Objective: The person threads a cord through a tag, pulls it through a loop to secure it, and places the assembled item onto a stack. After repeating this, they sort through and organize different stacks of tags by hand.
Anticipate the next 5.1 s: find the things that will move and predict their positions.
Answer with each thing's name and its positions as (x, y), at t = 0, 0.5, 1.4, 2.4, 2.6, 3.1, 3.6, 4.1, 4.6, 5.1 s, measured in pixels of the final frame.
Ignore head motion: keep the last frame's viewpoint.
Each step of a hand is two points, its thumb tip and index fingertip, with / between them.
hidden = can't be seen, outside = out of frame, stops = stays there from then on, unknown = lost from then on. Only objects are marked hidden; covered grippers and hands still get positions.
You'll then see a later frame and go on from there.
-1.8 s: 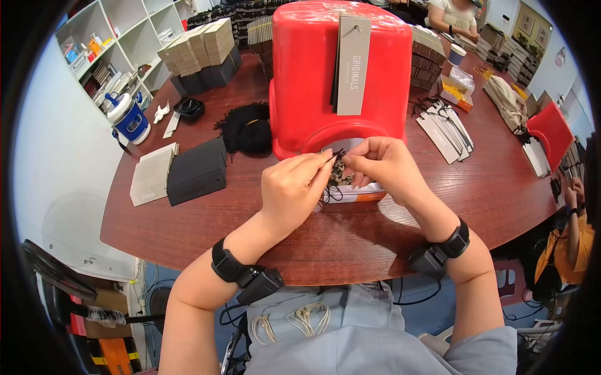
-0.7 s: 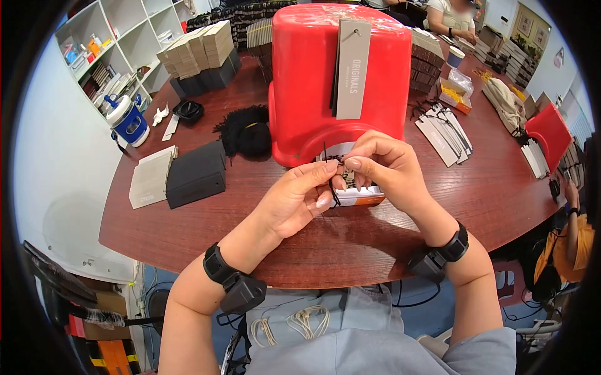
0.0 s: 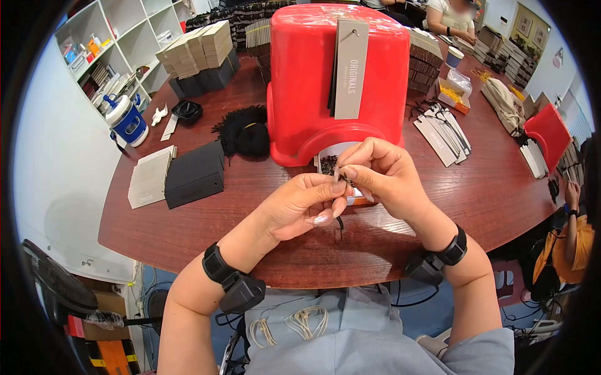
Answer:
black cord: (340, 197) (340, 189) (340, 187) (342, 204) (344, 204) (334, 179) (336, 186) (330, 191) (336, 166) (337, 174)
left hand: (336, 180)/(352, 192) (342, 177)/(360, 187) (338, 181)/(333, 156) (342, 194)/(347, 192) (341, 191)/(347, 191) (343, 184)/(345, 179) (335, 174)/(337, 171) (324, 164)/(331, 162) (325, 168)/(327, 161) (327, 173)/(332, 165)
right hand: (350, 171)/(348, 168) (353, 160)/(355, 145) (352, 162)/(365, 153) (348, 173)/(362, 161) (353, 173)/(362, 160) (360, 164)/(355, 143) (345, 173)/(350, 166) (353, 157)/(349, 148) (348, 160)/(339, 162) (347, 169)/(343, 164)

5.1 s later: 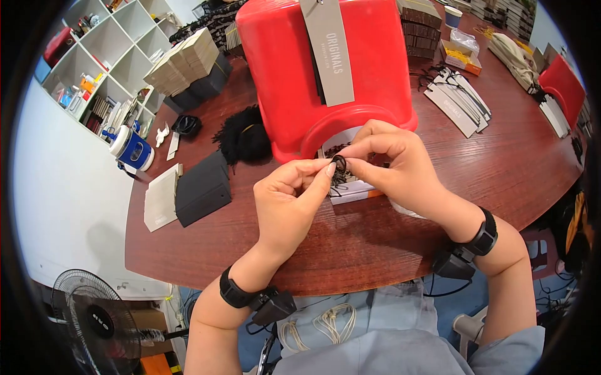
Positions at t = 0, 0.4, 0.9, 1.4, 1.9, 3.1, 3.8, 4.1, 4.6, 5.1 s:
black cord: (338, 171) (342, 182) (359, 129) (344, 123) (376, 90) (377, 84) (389, 90) (384, 91) (390, 90) (385, 85)
gray and black ORIGINALS tag pair: (329, 53) (329, 53) (329, 53) (329, 53) (329, 53) (342, 44) (348, 48) (344, 48) (348, 47) (343, 48)
left hand: (327, 171)/(331, 161) (337, 185)/(344, 149) (327, 165)/(327, 152) (347, 127)/(348, 126) (318, 89)/(313, 82) (325, 78)/(321, 71) (332, 74)/(342, 66) (350, 82)/(348, 75) (330, 84)/(323, 82) (332, 35)/(342, 48)
right hand: (348, 164)/(342, 158) (362, 147)/(363, 146) (395, 105)/(398, 107) (345, 118)/(338, 120) (372, 69)/(373, 63) (369, 62)/(374, 65) (374, 65)/(378, 70) (370, 69)/(376, 73) (373, 69)/(375, 74) (385, 67)/(380, 67)

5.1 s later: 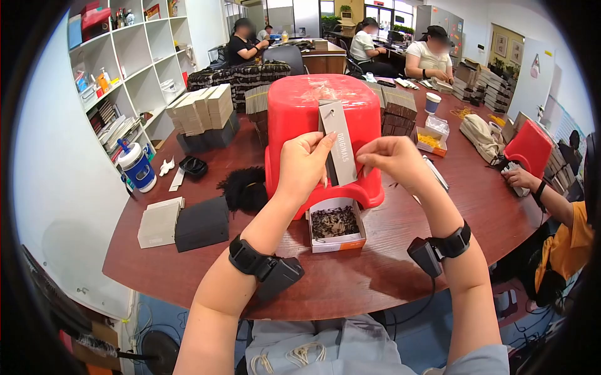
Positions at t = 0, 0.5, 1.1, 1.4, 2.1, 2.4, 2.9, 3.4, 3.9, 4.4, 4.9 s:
black cord: (362, 170) (336, 118) (353, 137) (356, 146) (365, 145) (381, 159) (354, 188) (382, 188) (363, 191) (401, 165) (394, 168)
gray and black ORIGINALS tag pair: (339, 142) (336, 144) (333, 149) (327, 169) (324, 198) (329, 219) (335, 238) (329, 263) (363, 233) (413, 190) (411, 183)
left hand: (335, 135)/(339, 143) (331, 135)/(334, 144) (325, 147)/(325, 127) (319, 170)/(321, 150) (317, 193)/(320, 175) (323, 212)/(325, 197) (334, 230)/(335, 214) (327, 255)/(332, 236) (358, 219)/(355, 210) (360, 371)/(356, 367) outside
right hand: (363, 159)/(360, 157) (350, 119)/(346, 113) (351, 128)/(337, 129) (349, 114)/(335, 123) (421, 111)/(417, 119) (433, 128)/(426, 133) (359, 193)/(350, 170) (419, 134)/(417, 126) (375, 214)/(374, 227) (408, 186)/(415, 182) (413, 167)/(420, 161)

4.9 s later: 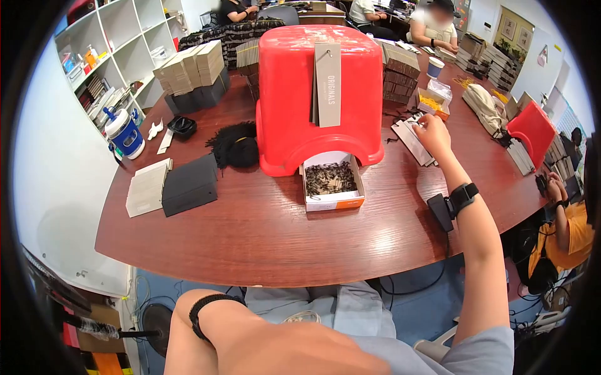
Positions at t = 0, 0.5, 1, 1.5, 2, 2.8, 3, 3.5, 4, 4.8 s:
black cord: hidden hidden hidden hidden hidden (242, 184) (257, 195) (280, 202) (294, 157) (315, 164)
right hand: (415, 127)/(422, 121) (388, 120)/(391, 122) (395, 132)/(393, 122) (402, 144)/(399, 133) (279, 166)/(278, 160) (253, 194)/(254, 192) (274, 213)/(282, 208) (298, 223)/(306, 217) (325, 220)/(327, 213) (338, 166)/(337, 162)

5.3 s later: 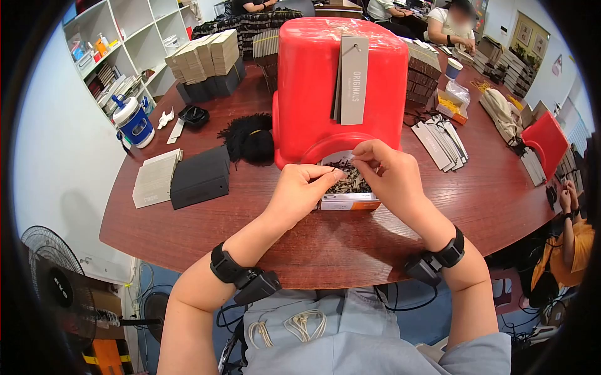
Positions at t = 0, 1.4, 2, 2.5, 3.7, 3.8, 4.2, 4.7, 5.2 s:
black cord: (338, 169) (328, 179) (347, 208) (343, 191) (347, 181) (335, 186) (341, 183) (349, 175) (347, 175)
left hand: (336, 175)/(341, 175) (330, 163)/(340, 166) (348, 189)/(359, 197) (347, 196)/(355, 179) (337, 186)/(340, 177) (339, 187)/(341, 178) (331, 190)/(332, 183) (337, 191)/(345, 180) (333, 185)/(333, 184)
right hand: (359, 162)/(362, 152) (349, 174)/(345, 161) (352, 180)/(346, 170) (360, 166)/(363, 162) (362, 154)/(374, 154) (365, 152)/(377, 153) (356, 166)/(371, 162) (358, 166)/(370, 167) (360, 167)/(374, 167)

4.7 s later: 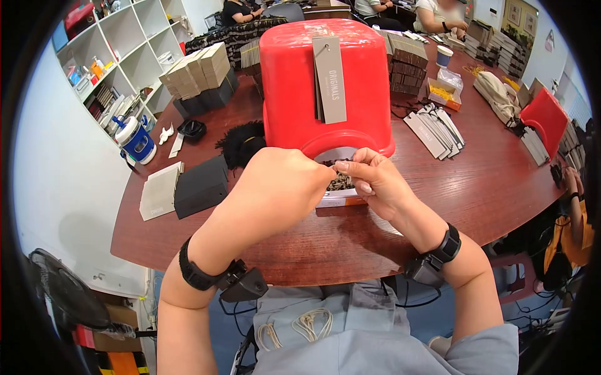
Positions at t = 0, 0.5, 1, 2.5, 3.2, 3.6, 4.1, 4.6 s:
black cord: (333, 171) (330, 171) (326, 175) (327, 178) (329, 178) (321, 179) (337, 180) (337, 179)
left hand: (320, 187)/(328, 176) (317, 182)/(316, 180) (329, 176)/(322, 159) (329, 174)/(331, 171) (329, 175)/(330, 171) (330, 180)/(329, 174) (324, 163)/(331, 164) (320, 167)/(329, 164)
right hand: (343, 161)/(356, 161) (345, 162)/(359, 161) (344, 167)/(361, 170) (345, 172)/(345, 154) (341, 166)/(338, 167) (336, 179)/(343, 166) (341, 168)/(340, 160) (346, 163)/(342, 151)

